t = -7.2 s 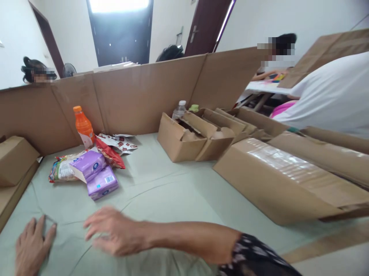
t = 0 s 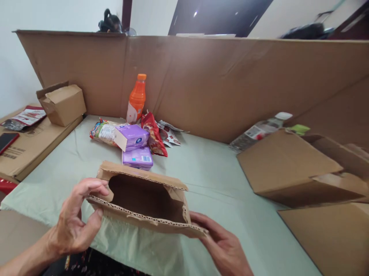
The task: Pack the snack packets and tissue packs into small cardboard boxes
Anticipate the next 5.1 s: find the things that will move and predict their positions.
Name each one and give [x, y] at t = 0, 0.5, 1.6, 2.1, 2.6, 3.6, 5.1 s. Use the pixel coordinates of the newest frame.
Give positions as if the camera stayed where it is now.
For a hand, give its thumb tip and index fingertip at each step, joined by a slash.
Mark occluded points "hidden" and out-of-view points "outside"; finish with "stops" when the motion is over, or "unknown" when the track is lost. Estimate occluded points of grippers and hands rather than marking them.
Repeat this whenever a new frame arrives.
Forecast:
narrow cardboard box: [144, 203] [145, 197] [138, 196] [146, 200] [138, 205] [157, 210] [170, 216]
red snack packet: [154, 134] [154, 134] [204, 202] [234, 205] [210, 177] [128, 200] [163, 218]
left hand: [98, 206]/[103, 186] [95, 210]/[86, 183] [86, 208]/[82, 187] [99, 214]/[114, 198] [99, 231]/[119, 235] [112, 217]/[131, 217] [121, 224]/[136, 221]
right hand: [190, 221]/[182, 214] [165, 153]/[169, 148] [204, 186]/[201, 187] [241, 197]/[242, 203] [206, 195]/[188, 185] [148, 205]/[144, 213] unknown

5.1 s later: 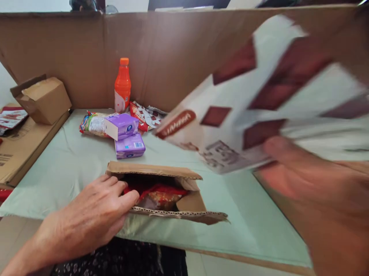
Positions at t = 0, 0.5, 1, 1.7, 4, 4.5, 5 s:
narrow cardboard box: [164, 195] [157, 199] [155, 197] [162, 202] hidden [166, 210] [169, 209]
white packet with brown squares: hidden [173, 201] [153, 199] [139, 189] [151, 192] stops
white packet with brown squares: [158, 111] [158, 111] [158, 111] [158, 111] [199, 150] [183, 167] [156, 194]
left hand: [121, 210]/[134, 205] [120, 211]/[127, 217] [117, 215]/[123, 222] [113, 216]/[120, 227] unknown

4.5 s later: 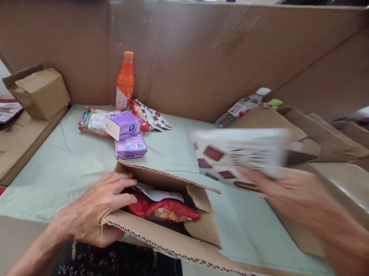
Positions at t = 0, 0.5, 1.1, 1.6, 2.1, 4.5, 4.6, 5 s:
narrow cardboard box: [167, 215] [163, 217] [161, 209] [164, 204] [171, 207] [117, 202] [100, 198] [3, 152]
white packet with brown squares: [185, 169] [158, 200] [139, 187] [154, 190] [161, 191] hidden hidden hidden
left hand: [115, 225]/[137, 209] [124, 226]/[137, 218] [124, 225]/[134, 217] [124, 221]/[138, 211] [109, 228]/[124, 216] [91, 255]/[83, 205] [61, 241]/[56, 200] outside

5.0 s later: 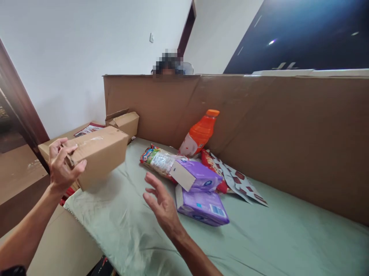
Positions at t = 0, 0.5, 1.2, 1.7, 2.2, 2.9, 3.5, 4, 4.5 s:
narrow cardboard box: [99, 156] [101, 144] [97, 136] stops
colorful clear snack bag: [158, 160] [158, 160] [158, 160] [158, 160] [158, 160] [158, 160] [158, 160] [160, 156] [168, 160]
left hand: [83, 159]/[77, 149] [95, 148]/[88, 138] [145, 183]/[145, 173] [149, 186]/[149, 180] [150, 192]/[149, 184] unknown
right hand: [144, 193]/[144, 177] [148, 209]/[144, 209] [154, 198]/[149, 205] [154, 194]/[148, 200] [147, 218]/[145, 223] [149, 224]/[143, 228] [149, 230]/[145, 237] [149, 236]/[146, 245] [145, 245]/[141, 248]

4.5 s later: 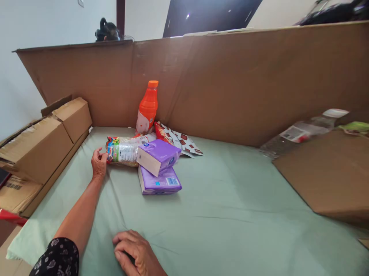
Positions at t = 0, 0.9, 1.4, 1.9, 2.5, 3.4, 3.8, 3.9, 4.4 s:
taped cardboard box: outside outside outside outside [192, 232] [208, 255] [210, 247] [211, 246] [206, 239]
purple tissue pack: [158, 156] [158, 156] [158, 156] [158, 156] [158, 156] [158, 156] [158, 156] [158, 156] [157, 166]

